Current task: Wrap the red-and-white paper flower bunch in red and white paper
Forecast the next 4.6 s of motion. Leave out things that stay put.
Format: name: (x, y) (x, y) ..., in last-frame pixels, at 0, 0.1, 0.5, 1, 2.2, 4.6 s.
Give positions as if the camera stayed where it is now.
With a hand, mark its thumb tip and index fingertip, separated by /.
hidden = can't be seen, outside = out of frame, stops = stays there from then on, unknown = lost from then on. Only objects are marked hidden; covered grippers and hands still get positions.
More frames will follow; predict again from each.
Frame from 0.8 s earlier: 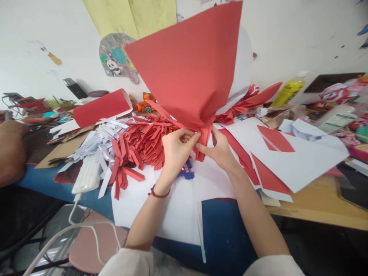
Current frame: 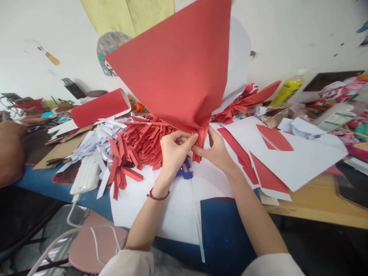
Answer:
red-and-white paper-wrapped flower bouquet: (187, 77) (187, 77) (183, 76) (182, 77) (208, 68) (186, 33)
left hand: (198, 135)/(195, 140) (198, 135)/(195, 140) (196, 136)/(194, 139) (196, 135)/(194, 143) (207, 129)/(203, 144) (179, 88)/(187, 81)

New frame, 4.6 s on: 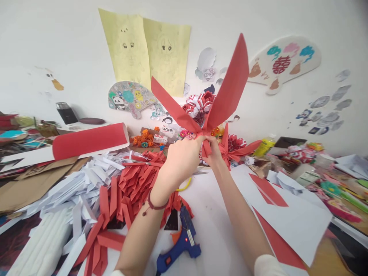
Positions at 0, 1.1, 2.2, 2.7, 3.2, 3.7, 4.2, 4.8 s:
red-and-white paper-wrapped flower bouquet: (206, 107) (209, 90) (216, 79) (220, 74) (228, 74) (231, 76) (232, 77) (229, 79)
left hand: (198, 147)/(203, 139) (186, 141)/(203, 125) (188, 140)/(206, 123) (189, 139)/(204, 122) (188, 140)/(207, 123) (189, 141)/(208, 123) (189, 141)/(206, 125) (196, 139)/(210, 126)
right hand: (205, 135)/(203, 139) (207, 132)/(204, 126) (211, 130)/(214, 115) (211, 131)/(219, 113) (213, 131)/(223, 115) (215, 132)/(224, 115) (215, 132)/(229, 113) (215, 133)/(225, 116)

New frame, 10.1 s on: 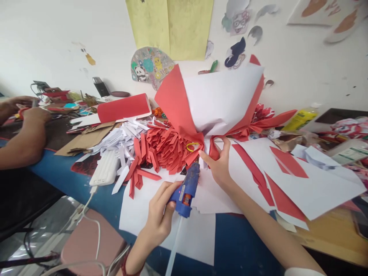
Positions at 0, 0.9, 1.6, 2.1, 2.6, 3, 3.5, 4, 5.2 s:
red-and-white paper-wrapped flower bouquet: hidden (209, 109) (212, 118) (215, 107) (198, 107) (196, 102) (230, 91) (229, 91) (236, 88)
blue hot glue gun: (187, 190) (191, 181) (188, 177) (186, 181) (192, 185) (192, 193) (187, 193) (194, 184) (196, 185)
left hand: (173, 202)/(182, 184) (180, 192)/(187, 177) (177, 189)/(184, 177) (175, 193)/(181, 179) (178, 196)/(186, 180) (177, 203)/(186, 183) (172, 199)/(180, 185) (182, 188)/(188, 178) (187, 191)/(188, 177)

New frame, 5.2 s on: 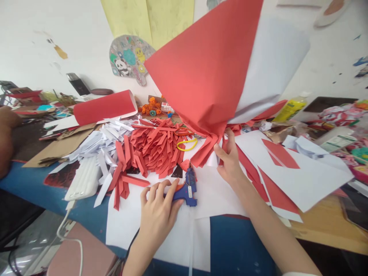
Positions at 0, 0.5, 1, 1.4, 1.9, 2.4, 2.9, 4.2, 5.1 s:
red-and-white paper-wrapped flower bouquet: (223, 78) (221, 83) (211, 86) (207, 88) (202, 91) (201, 89) (209, 85) (217, 98) outside
left hand: (178, 197)/(178, 181) (199, 149)/(197, 151) (203, 145)/(202, 147) (203, 145)/(202, 146) (201, 146)/(201, 147) (201, 146)/(201, 147) (203, 145)/(200, 151) (203, 147)/(199, 150) (202, 87)/(198, 90)
right hand: (215, 145)/(224, 125) (210, 149)/(222, 128) (207, 153)/(220, 130) (205, 154)/(218, 129) (203, 156)/(216, 132) (203, 155)/(215, 130) (211, 149)/(217, 131) (207, 148)/(213, 127) (205, 88)/(215, 65)

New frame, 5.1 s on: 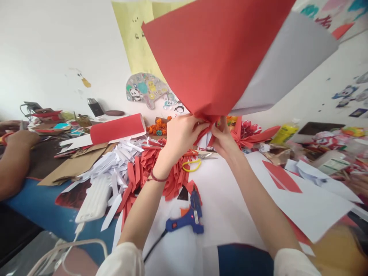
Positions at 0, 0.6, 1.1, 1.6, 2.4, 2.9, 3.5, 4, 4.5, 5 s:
red-and-white paper-wrapped flower bouquet: (227, 65) (215, 77) (215, 85) (212, 92) (213, 93) (217, 89) (211, 81) (209, 75) (209, 76) (216, 64)
left hand: (207, 124)/(204, 124) (199, 120)/(199, 122) (200, 122)/(200, 124) (200, 124)/(198, 127) (198, 124)/(198, 126) unknown
right hand: (211, 126)/(217, 107) (201, 123)/(209, 108) (203, 125)/(210, 111) (203, 125)/(209, 113) (204, 126)/(210, 116) (208, 123)/(206, 118) (209, 119)/(208, 112) (200, 120)/(211, 105) (200, 121)/(209, 105) (206, 118)/(212, 107)

